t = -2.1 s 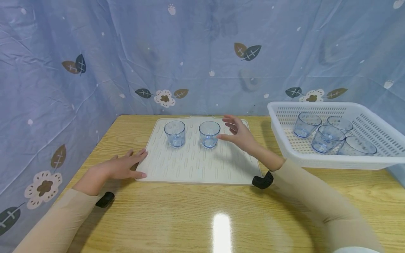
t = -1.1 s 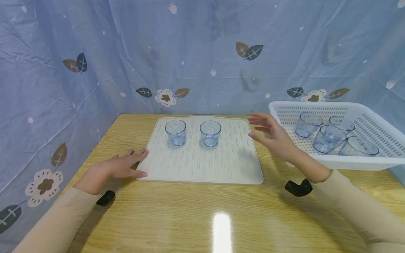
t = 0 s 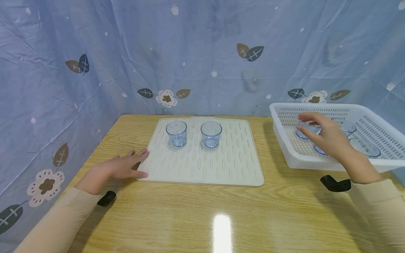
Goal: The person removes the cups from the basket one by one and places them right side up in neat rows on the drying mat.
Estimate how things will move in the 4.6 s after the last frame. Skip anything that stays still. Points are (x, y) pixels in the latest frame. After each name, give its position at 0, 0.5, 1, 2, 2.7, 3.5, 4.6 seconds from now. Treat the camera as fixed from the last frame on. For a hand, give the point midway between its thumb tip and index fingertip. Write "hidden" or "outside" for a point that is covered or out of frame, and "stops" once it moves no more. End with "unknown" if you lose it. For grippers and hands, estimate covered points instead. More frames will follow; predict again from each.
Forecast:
clear blue cup: (327, 143) (327, 143) (327, 143) (328, 141) (322, 141) (318, 141) (311, 142)
right hand: (301, 122) (317, 126) (330, 129) (336, 135) (326, 135) (320, 137) (312, 140)

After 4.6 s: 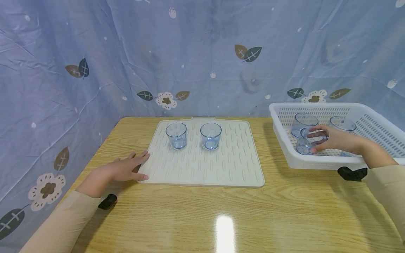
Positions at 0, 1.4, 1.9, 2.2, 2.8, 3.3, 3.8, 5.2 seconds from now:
clear blue cup: (311, 141) (317, 134) (314, 128) (310, 125) (295, 123) (278, 125) (265, 124) (241, 135)
right hand: (312, 140) (318, 130) (312, 125) (308, 122) (292, 120) (275, 120) (263, 119) (240, 130)

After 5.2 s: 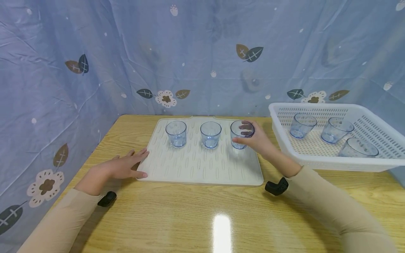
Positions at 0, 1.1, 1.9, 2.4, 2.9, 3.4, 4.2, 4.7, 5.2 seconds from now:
right hand: (239, 129) (239, 132) (241, 131) (246, 131) (251, 128) (248, 134) (283, 120) (300, 116) (312, 117)

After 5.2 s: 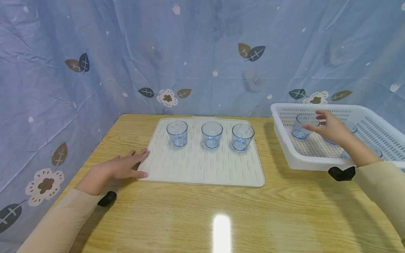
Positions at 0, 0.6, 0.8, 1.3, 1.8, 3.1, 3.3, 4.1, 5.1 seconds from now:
right hand: (314, 117) (316, 122) (315, 123) (316, 122) (314, 124) (311, 131) (310, 131) (309, 127) (309, 120)

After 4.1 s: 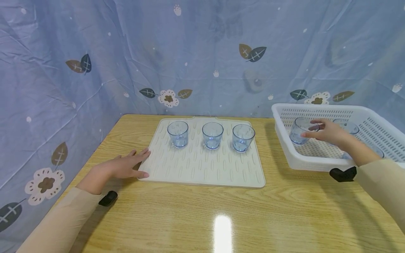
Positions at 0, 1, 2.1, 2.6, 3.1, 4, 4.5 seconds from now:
clear blue cup: (303, 131) (309, 124) (305, 123) (291, 123) (271, 127) (240, 138) (221, 146)
right hand: (310, 128) (311, 120) (301, 115) (287, 117) (266, 122) (236, 135) (216, 143)

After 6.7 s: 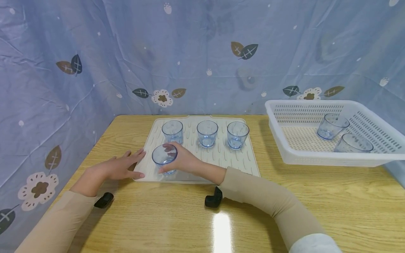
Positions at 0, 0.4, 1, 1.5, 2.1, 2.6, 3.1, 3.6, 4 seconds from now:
right hand: (160, 158) (160, 158) (161, 157) (168, 153) (186, 154) (208, 147) (231, 141) (255, 138) (283, 131)

